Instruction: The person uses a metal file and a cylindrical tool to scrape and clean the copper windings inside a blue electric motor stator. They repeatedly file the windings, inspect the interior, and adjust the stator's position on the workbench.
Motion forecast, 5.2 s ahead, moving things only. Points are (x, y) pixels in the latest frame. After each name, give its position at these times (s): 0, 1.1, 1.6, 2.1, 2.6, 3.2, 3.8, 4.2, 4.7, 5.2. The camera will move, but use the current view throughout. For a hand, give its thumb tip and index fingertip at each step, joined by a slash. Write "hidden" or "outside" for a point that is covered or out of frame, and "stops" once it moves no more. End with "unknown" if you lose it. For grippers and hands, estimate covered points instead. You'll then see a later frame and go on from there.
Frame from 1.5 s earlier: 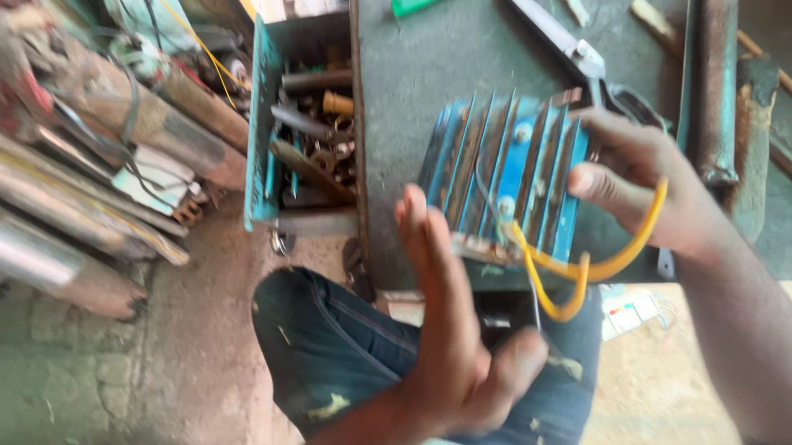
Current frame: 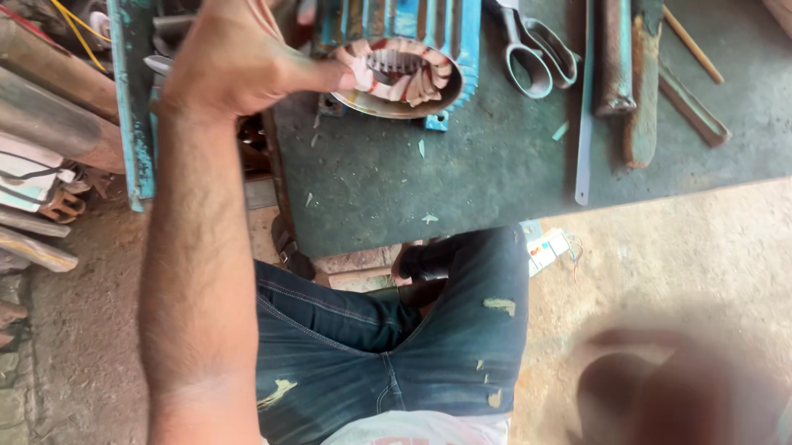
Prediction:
blue finned motor stator: (398, 47) (419, 24) (419, 24) (419, 24) (419, 24) (419, 24) (419, 24) (415, 24) (444, 81) (444, 81)
worn wooden stick with dark tip: (643, 84) (724, 131) (472, 222) (435, 134) (443, 137) (445, 133) (398, 160) (339, 45) (377, 167) (389, 204)
metal pipe: (615, 43) (750, 169) (578, 232) (697, 171) (531, 113) outside (651, 44) (539, 54) (664, 128) (606, 223)
left hand: (356, 83)/(334, 3) (447, 276)/(450, 236) (435, 268)/(460, 236) (422, 201)/(391, 141) (424, 208)/(398, 151) (439, 216)/(398, 146) (381, 245)/(350, 174) (353, 129)/(332, 53) (383, 280)/(367, 203) (408, 283)/(411, 227)
right hand: (606, 300)/(610, 289) (730, 122)/(704, 100) (513, 261)/(608, 171) (642, 228)/(686, 194) (634, 143)/(640, 113) (651, 59)/(657, 31) (635, 119)/(692, 91) (500, 97)/(518, 55) (579, 173)/(598, 135) (528, 263)/(547, 235)

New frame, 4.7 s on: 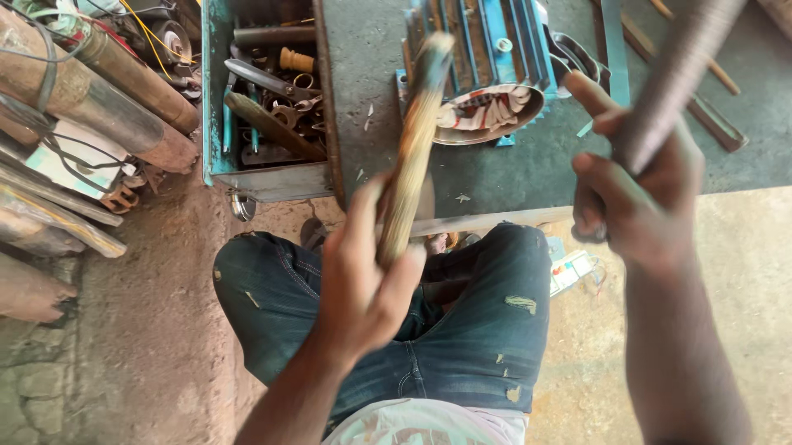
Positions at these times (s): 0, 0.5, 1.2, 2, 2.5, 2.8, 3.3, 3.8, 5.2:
blue finned motor stator: (480, 64) (480, 64) (480, 64) (480, 64) (437, 41) (419, 47) (468, 84) stops
worn wooden stick with dark tip: (415, 151) (428, 189) (423, 190) (542, 285) (543, 290) (545, 284) (539, 283) (465, 251) (430, 175)
metal pipe: (662, 105) (606, 203) (472, 204) (621, 243) (620, 255) (626, 248) (625, 249) (495, 242) (524, 167)
left hand: (417, 243)/(406, 175) (437, 254)/(441, 208) (433, 253)/(433, 214) (438, 115)/(363, 4) (405, 29)/outside (459, 40)/(476, 6) (487, 87)/(520, 52) (498, 317)/(495, 279) (415, 227)/(398, 198)
right hand: (593, 160)/(609, 124) (546, 249)/(565, 223) (475, 257)/(487, 246) (547, 278)/(555, 253) (545, 285)/(556, 257) (549, 280)/(565, 254) (534, 285)/(557, 263) (459, 286)/(481, 261) (561, 224)/(578, 175)

